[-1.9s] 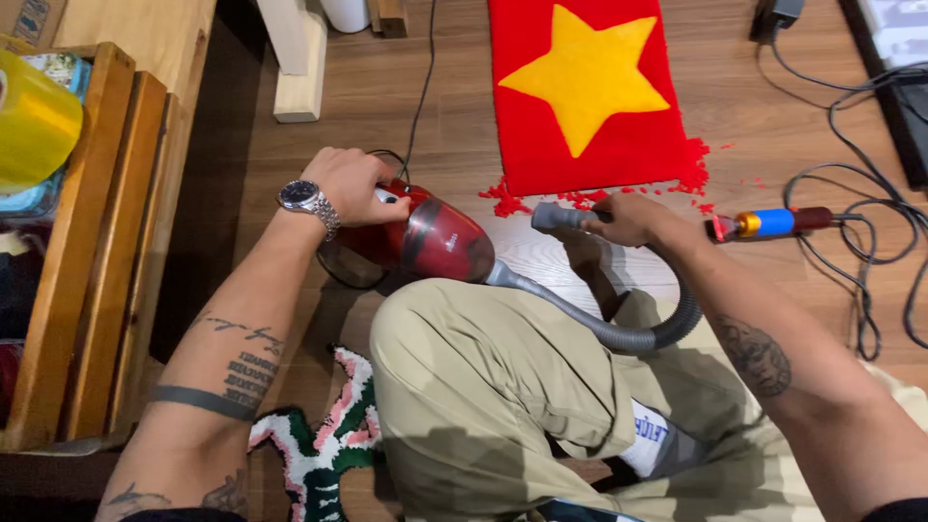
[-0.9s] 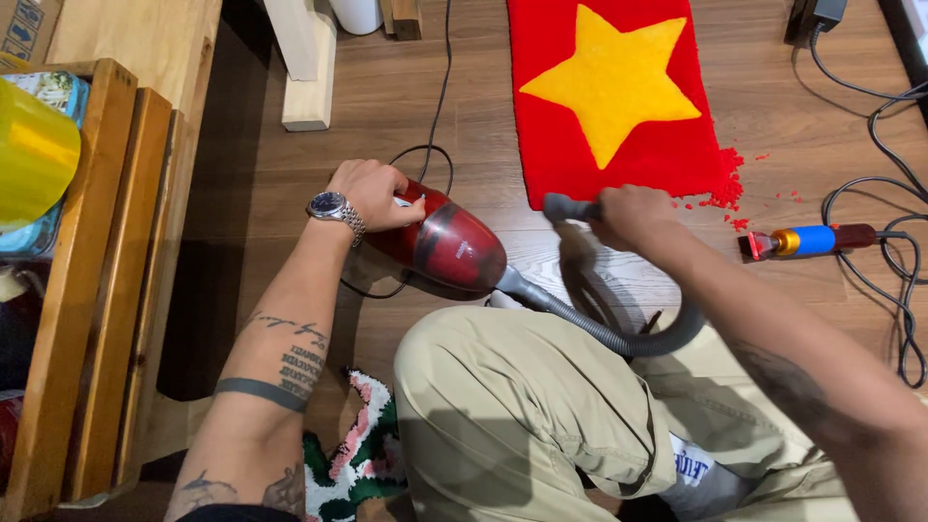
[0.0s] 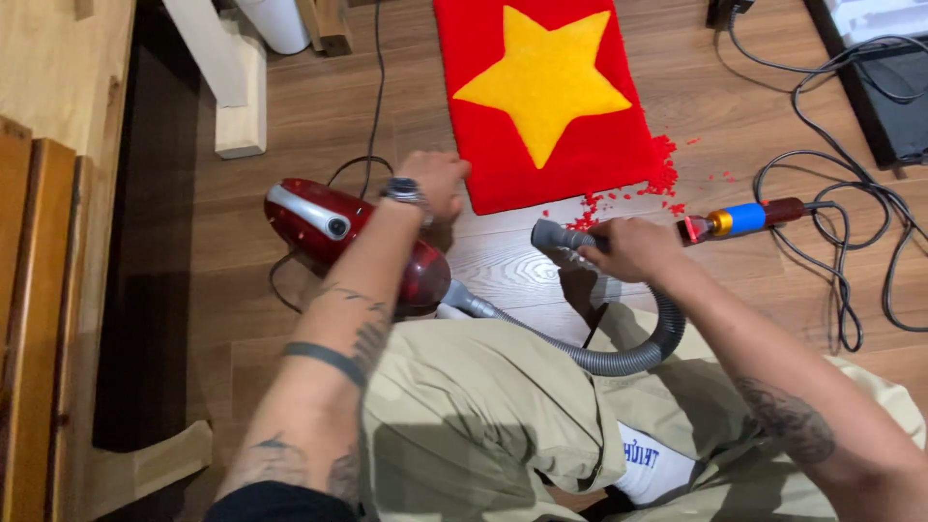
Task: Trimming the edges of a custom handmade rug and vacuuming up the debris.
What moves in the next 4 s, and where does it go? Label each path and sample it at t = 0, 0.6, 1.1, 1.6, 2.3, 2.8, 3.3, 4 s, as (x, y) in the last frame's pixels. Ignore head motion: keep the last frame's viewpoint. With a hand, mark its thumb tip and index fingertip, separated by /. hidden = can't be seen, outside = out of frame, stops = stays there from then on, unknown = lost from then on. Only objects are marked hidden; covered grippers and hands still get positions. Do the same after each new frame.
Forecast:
red rug with yellow star: (544, 81) (556, 74) (557, 80) (552, 79) (558, 80) (567, 80) (577, 81) (593, 86)
red handheld vacuum with gray hose: (389, 261) (375, 236) (374, 237) (369, 241) (379, 238) (387, 243) (394, 243) (414, 243)
left hand: (454, 202)/(458, 179) (484, 216)/(512, 180) (482, 207)/(510, 191) (486, 203)/(509, 194) (507, 200)/(517, 183) (584, 226)/(601, 183) (597, 224)/(603, 181) (641, 237)/(647, 194)
right hand: (585, 251)/(593, 244) (588, 229)/(592, 216) (645, 218)/(646, 204) (653, 221)/(659, 212) (666, 221)/(672, 222) (684, 218)/(693, 217) (730, 229)/(742, 254) (769, 270)/(779, 295)

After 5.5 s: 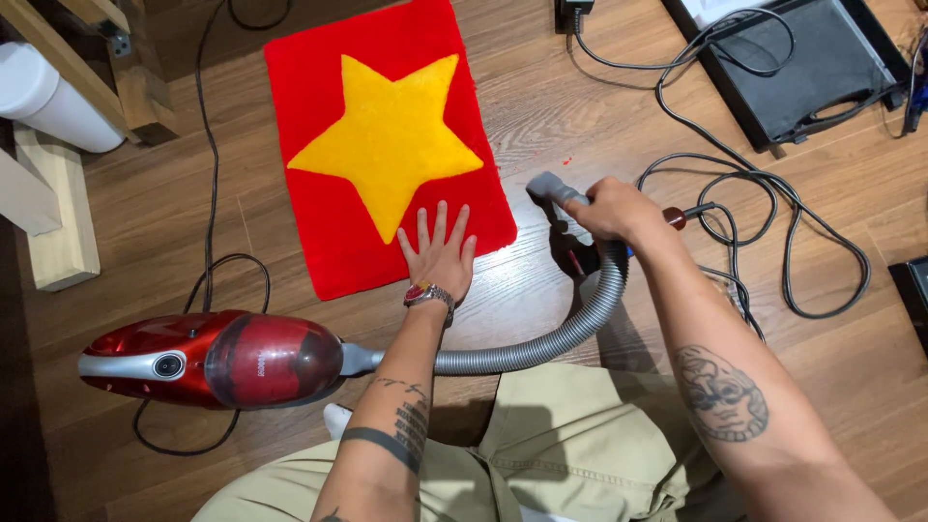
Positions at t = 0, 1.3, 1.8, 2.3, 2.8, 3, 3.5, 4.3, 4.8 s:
red handheld vacuum with gray hose: (223, 360) (220, 350) (221, 340) (224, 344) (228, 345) (227, 345) (238, 353) (238, 352) (232, 340)
left hand: (470, 235)/(464, 208) (472, 209)/(437, 175) (462, 204)/(430, 172) (450, 198)/(430, 172) (450, 198)/(431, 171) (451, 197)/(432, 170) (448, 227)/(433, 195) (455, 199)/(426, 164) (451, 189)/(426, 156)
right hand: (567, 209)/(586, 219) (547, 188)/(567, 209) (485, 168)/(512, 178) (509, 180)/(535, 200) (533, 172)/(540, 195) (545, 224)/(562, 249) (537, 132)/(544, 154) (527, 89)/(534, 89) (519, 139)/(526, 158)

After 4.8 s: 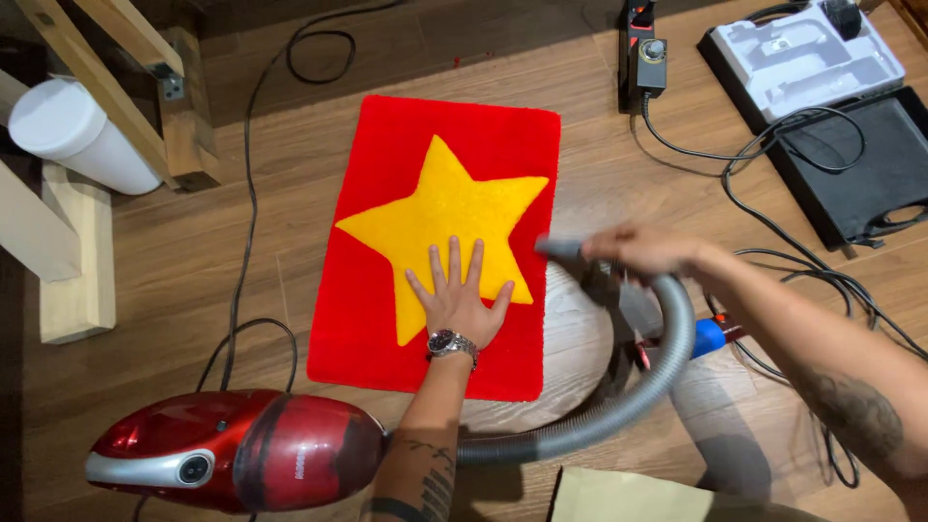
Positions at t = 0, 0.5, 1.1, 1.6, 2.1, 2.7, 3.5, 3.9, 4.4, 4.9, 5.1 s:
red rug with yellow star: (442, 233) (445, 231) (443, 232) (446, 227) (445, 228) (457, 224) (470, 234) (475, 242) (471, 246) (461, 241) (474, 241)
red handheld vacuum with gray hose: (249, 451) (257, 444) (261, 440) (262, 432) (273, 441) (249, 458) (247, 449) (241, 455) (237, 461) (235, 446) (231, 445)
left hand: (507, 285)/(480, 244) (509, 283)/(482, 243) (513, 283)/(482, 242) (517, 282)/(484, 239) (513, 279)/(482, 237) (510, 283)/(490, 237) (515, 322)/(495, 255) (468, 356)/(395, 280) (459, 368)/(385, 289) (382, 359)/(336, 288) (376, 337)/(342, 287)
right hand: (589, 242)/(591, 260) (589, 218)/(592, 233) (581, 197)/(586, 213) (544, 129)/(556, 122) (569, 146)/(581, 150) (557, 347)/(558, 333) (590, 236)/(597, 232) (488, 299)/(480, 276) (517, 339)/(518, 322) (490, 285)/(483, 266) (413, 324)/(404, 304)

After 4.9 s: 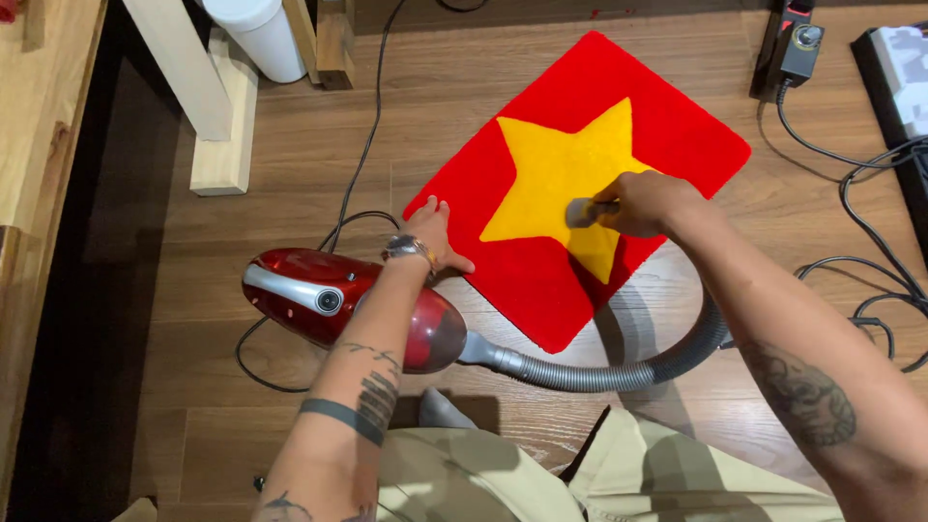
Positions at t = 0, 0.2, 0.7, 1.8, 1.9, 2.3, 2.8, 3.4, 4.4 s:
red rug with yellow star: (574, 183) (589, 185) (582, 205) (559, 179) (559, 177) (565, 181) (546, 162) (551, 156) (538, 183)
red handheld vacuum with gray hose: (348, 307) (352, 301) (353, 314) (364, 294) (362, 292) (375, 307) (360, 296) (391, 301) (388, 306)
left hand: (475, 274)/(444, 204) (475, 253)/(451, 203) (497, 278)/(448, 196) (477, 230)/(470, 200) (485, 241)/(475, 202) (551, 250)/(484, 203) (513, 220)/(477, 150) (630, 231)/(624, 192) (638, 262)/(625, 225)
right hand: (605, 222)/(598, 206) (529, 238)/(519, 222) (703, 226)/(698, 208) (476, 317)/(459, 301) (505, 309)/(490, 298) (708, 313)/(685, 291) (758, 309)/(738, 281) (685, 322)/(662, 289) (712, 363)/(689, 340)

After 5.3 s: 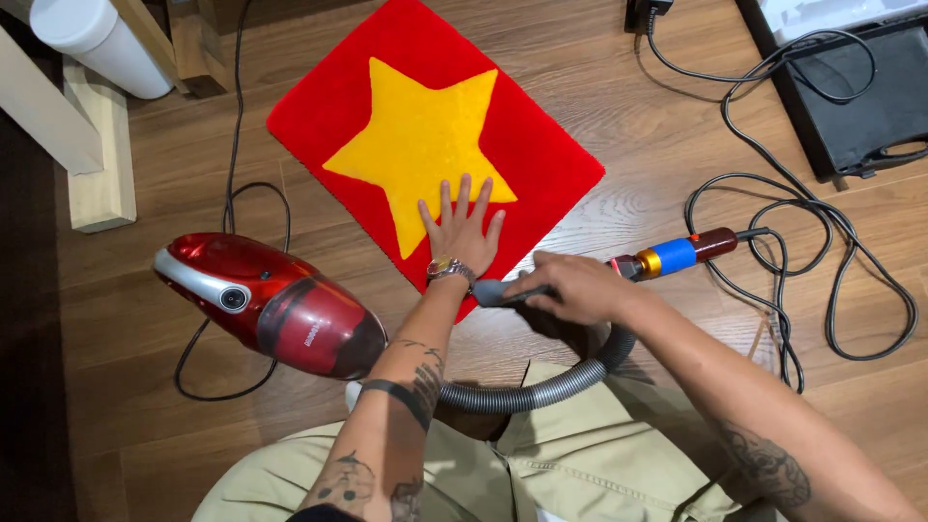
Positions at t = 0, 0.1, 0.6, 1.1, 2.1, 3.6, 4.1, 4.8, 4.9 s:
red rug with yellow star: (428, 151) (427, 151) (438, 134) (429, 115) (452, 125) (430, 127) (443, 128) stops
red handheld vacuum with gray hose: (276, 307) (276, 309) (279, 306) (247, 302) (267, 305) (266, 290) (286, 277) (291, 265) (287, 266)
left hand: (499, 211)/(489, 183) (498, 214)/(489, 186) (488, 221)/(488, 190) (416, 207)/(435, 173) (470, 229)/(484, 202) (494, 171)/(489, 143) (501, 183)/(502, 156) (494, 191)/(500, 166) (492, 195)/(497, 169)
right hand: (532, 305)/(511, 297) (554, 287)/(529, 276) (628, 241)/(616, 226) (659, 251)/(647, 214) (581, 225)/(567, 198) (562, 246)/(557, 224) (563, 258)/(552, 231) (640, 245)/(637, 219) (662, 240)/(663, 219)

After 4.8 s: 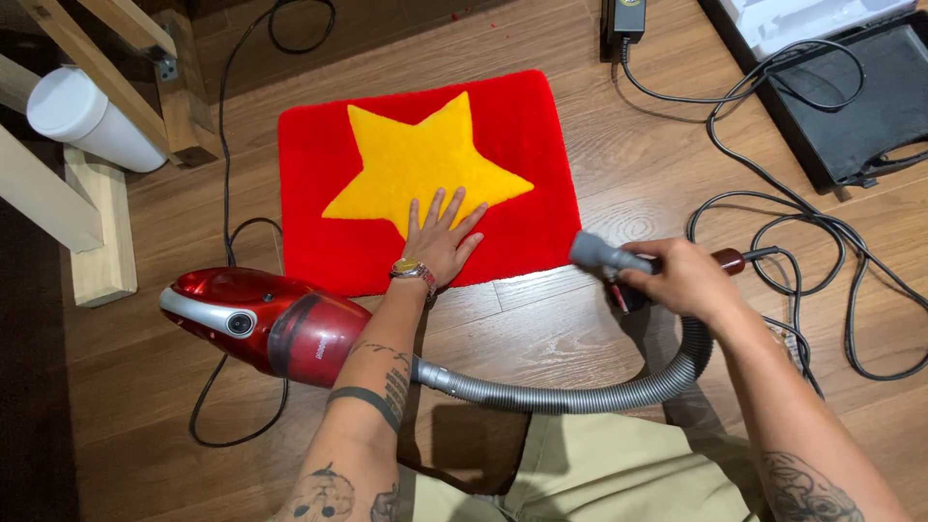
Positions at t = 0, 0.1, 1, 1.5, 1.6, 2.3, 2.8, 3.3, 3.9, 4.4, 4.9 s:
red handheld vacuum with gray hose: (278, 328) (275, 328) (276, 374) (157, 462) (138, 461) (225, 393) (330, 267) (343, 182) (360, 136) (362, 149) (247, 202)
left hand: (479, 234)/(484, 208) (477, 238)/(481, 211) (245, 405)/(197, 401) (136, 446)/(141, 467) (119, 443)/(128, 472) (137, 417)/(131, 447) (251, 249)/(233, 276) (293, 129)/(253, 152) (306, 59)/(265, 87) (303, 77)/(264, 98) (191, 173)/(160, 220)
right hand: (627, 282)/(622, 254) (649, 274)/(649, 252) (709, 262)/(708, 264) (801, 256)/(766, 260) (731, 258)/(719, 262) (681, 85)/(744, 65) (650, 145)/(676, 116) (584, 93)/(593, 81) (502, 24)/(518, 42) outside/(553, 16) outside

